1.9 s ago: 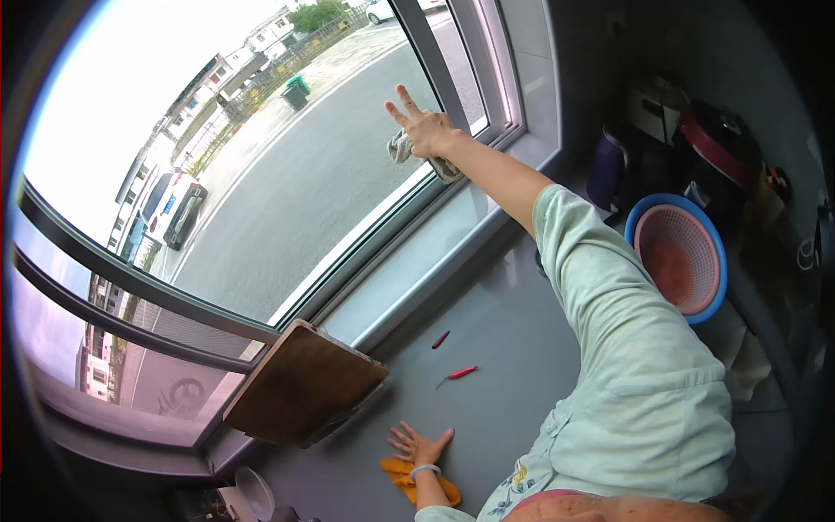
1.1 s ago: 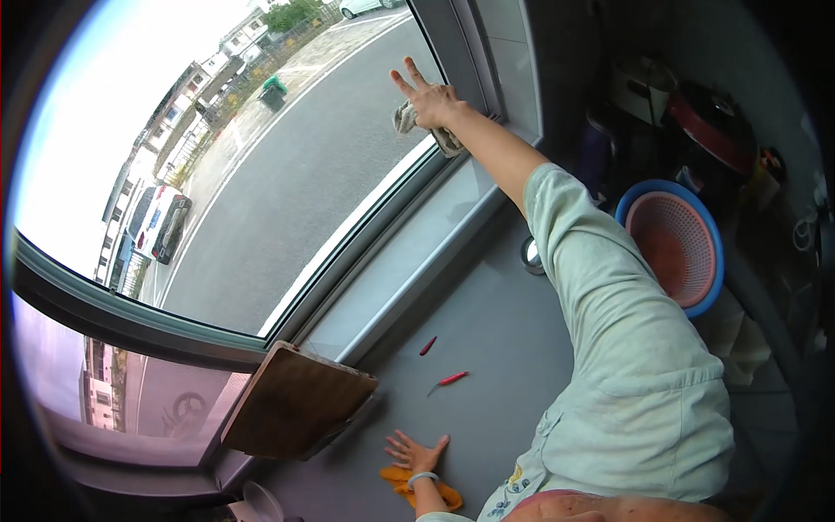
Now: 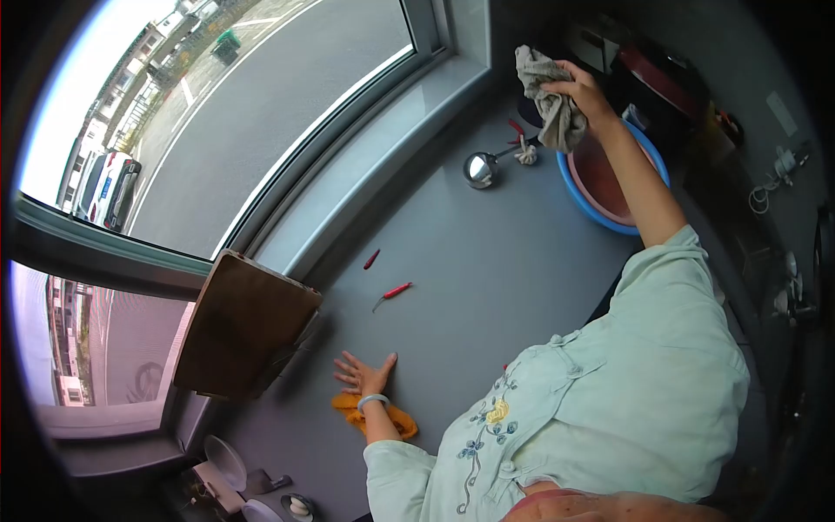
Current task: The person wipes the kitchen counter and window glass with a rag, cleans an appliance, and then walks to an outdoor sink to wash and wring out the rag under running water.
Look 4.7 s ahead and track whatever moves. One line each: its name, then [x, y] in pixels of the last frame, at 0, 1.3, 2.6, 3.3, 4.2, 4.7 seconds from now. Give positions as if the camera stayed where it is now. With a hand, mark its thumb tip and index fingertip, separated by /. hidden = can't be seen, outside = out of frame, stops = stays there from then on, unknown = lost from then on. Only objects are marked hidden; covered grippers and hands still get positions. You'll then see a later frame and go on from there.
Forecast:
grey-beige rag: [551, 102] [636, 378] [624, 487] [674, 489] [677, 495] [694, 519]
left hand: [396, 359]/[343, 354] [498, 391]/[492, 381] [628, 355]/[623, 348] [701, 396]/[698, 388] [737, 428]/[735, 425] [744, 445]/[744, 442]
right hand: [544, 86]/[540, 69] [637, 375]/[636, 356] [626, 486]/[624, 484] [675, 490]/[680, 485] [679, 495]/[675, 497] [697, 520]/[693, 521]

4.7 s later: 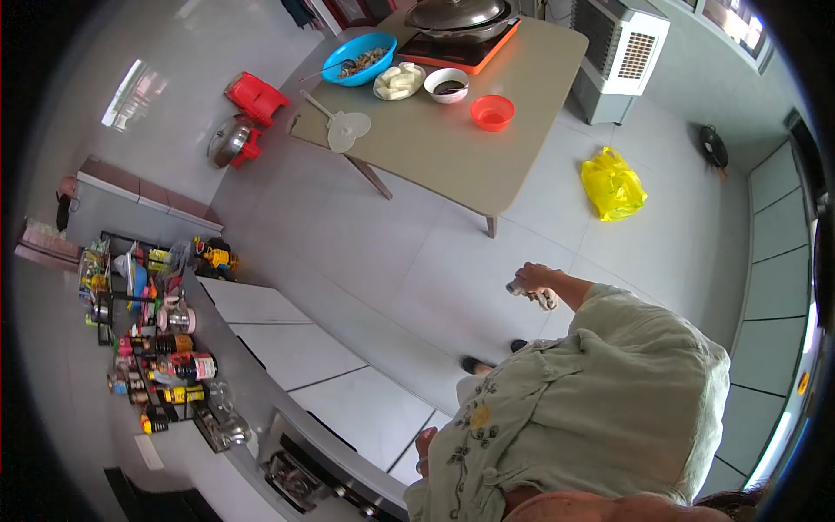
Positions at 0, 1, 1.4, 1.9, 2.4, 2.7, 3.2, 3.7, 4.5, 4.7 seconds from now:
grey-beige rag: [535, 294] [333, 207] [277, 175] [272, 135] [287, 80] [305, 67] [338, 66] [386, 31] outside outside
left hand: [437, 427]/[438, 428] [271, 287]/[270, 290] [247, 253]/[247, 258] [234, 170]/[234, 175] [253, 137]/[254, 139] [266, 116]/[266, 118] [308, 52]/[309, 54] [342, 20]/[345, 21] outside outside
right hand: [525, 290]/[518, 280] [324, 204]/[330, 201] [274, 172]/[275, 166] [270, 132]/[279, 125] [288, 76]/[296, 75] [306, 63]/[315, 63] [341, 61]/[348, 64] [388, 28]/[394, 29] outside outside

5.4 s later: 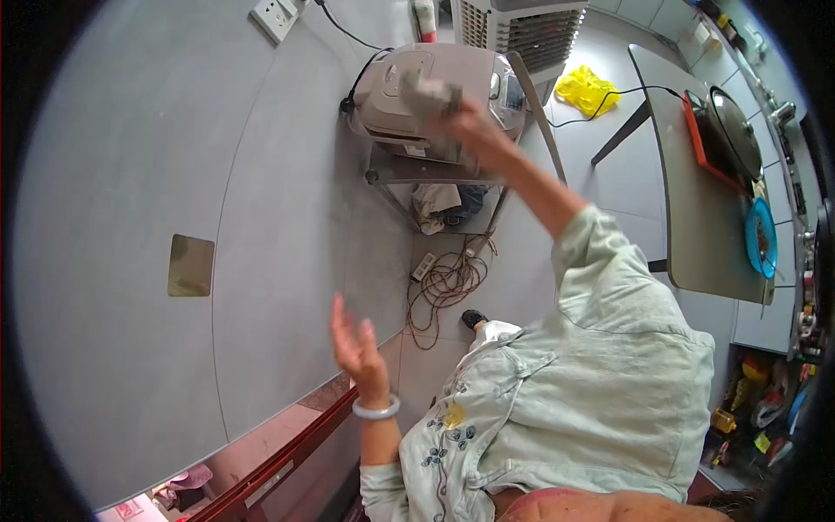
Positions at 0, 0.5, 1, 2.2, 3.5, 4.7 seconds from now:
grey-beige rag: [431, 99] [407, 137] [401, 40] [464, 104] [515, 227] [572, 347]
left hand: [368, 325]/[339, 302] [280, 359]/[234, 375] [284, 348]/[235, 363] [287, 349]/[237, 360] [287, 351]/[239, 358] [295, 442]/[272, 436]
right hand: [429, 122]/[424, 92] [421, 145]/[402, 124] [406, 46]/[394, 31] [482, 129]/[453, 106] [507, 231]/[512, 226] [571, 346]/[571, 345]

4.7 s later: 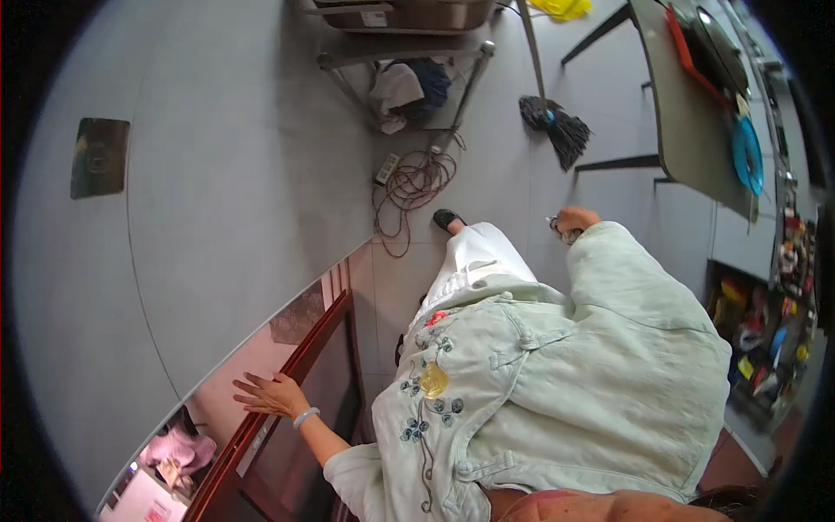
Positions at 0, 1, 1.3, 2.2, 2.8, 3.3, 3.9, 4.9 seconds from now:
grey-beige rag: [564, 230] [472, 259] [393, 255] [251, 311] [217, 310] [194, 261] [166, 257] [114, 217]
red-framed sliding glass door: [280, 463] [268, 499] [267, 506] outside [268, 497] [303, 492] [288, 490] hidden
left hand: [270, 376]/[243, 374] [284, 391]/[274, 393] [287, 393]/[272, 394] [295, 386]/[293, 388] [285, 386]/[294, 393] [321, 378]/[327, 392] [236, 362]/[246, 366] [140, 308]/[143, 311]
right hand: [563, 228]/[562, 228] [467, 262]/[465, 255] [387, 260]/[385, 258] [250, 315]/[247, 314] [217, 313]/[219, 313] [193, 264]/[194, 264] [166, 257]/[167, 256] [113, 218]/[114, 216]

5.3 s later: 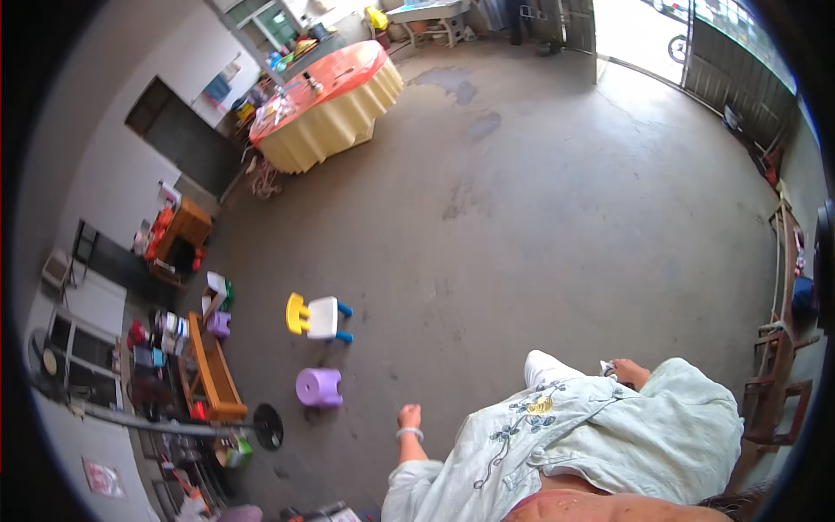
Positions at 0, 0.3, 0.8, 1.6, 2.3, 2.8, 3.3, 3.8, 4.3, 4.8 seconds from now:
grey-beige rag: [609, 369] [579, 299] [499, 149] [475, 71] [463, 60] [438, 30] [437, 31] [434, 21] [421, 0] outside
left hand: [420, 406]/[417, 409] [422, 276]/[418, 276] [382, 254]/[379, 262] [400, 100]/[398, 104] [398, 62]/[398, 65] [392, 48]/[391, 52] [391, 39]/[390, 42] [393, 31]/[393, 33] [386, 31]/[386, 32] [399, 9]/[400, 11]
right hand: [611, 377]/[611, 370] [583, 303]/[585, 303] [495, 152]/[498, 153] [472, 68]/[478, 72] [460, 59]/[464, 62] [437, 29]/[439, 30] [436, 31]/[438, 32] [433, 20]/[435, 21] outside outside

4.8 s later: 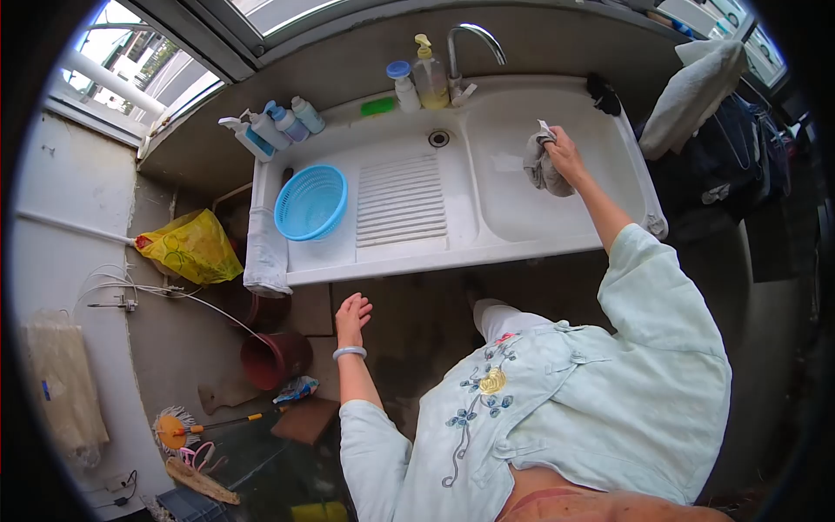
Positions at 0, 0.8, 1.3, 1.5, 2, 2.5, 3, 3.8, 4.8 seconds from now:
grey-beige rag: [545, 163] [503, 121] [498, 114] [495, 115] [496, 112] [493, 108] [519, 114] [515, 118] [406, 150]
small light-blue plastic basket: [311, 202] [301, 200] [293, 204] stops
left hand: [357, 297]/[360, 294] [291, 234]/[302, 233] [286, 242]/[298, 245] [300, 236]/[307, 241] [331, 211]/[335, 212] [411, 154]/[417, 156] [514, 94]/[522, 97] [510, 116]/[505, 102] [417, 163]/[413, 157]
right hand: [546, 142]/[544, 131] [496, 105]/[495, 98] [509, 95]/[507, 96] [511, 93]/[507, 92] [523, 96]/[508, 93] [517, 89]/[504, 87] [528, 114]/[529, 116] [532, 109]/[520, 106] [419, 164]/[420, 159]

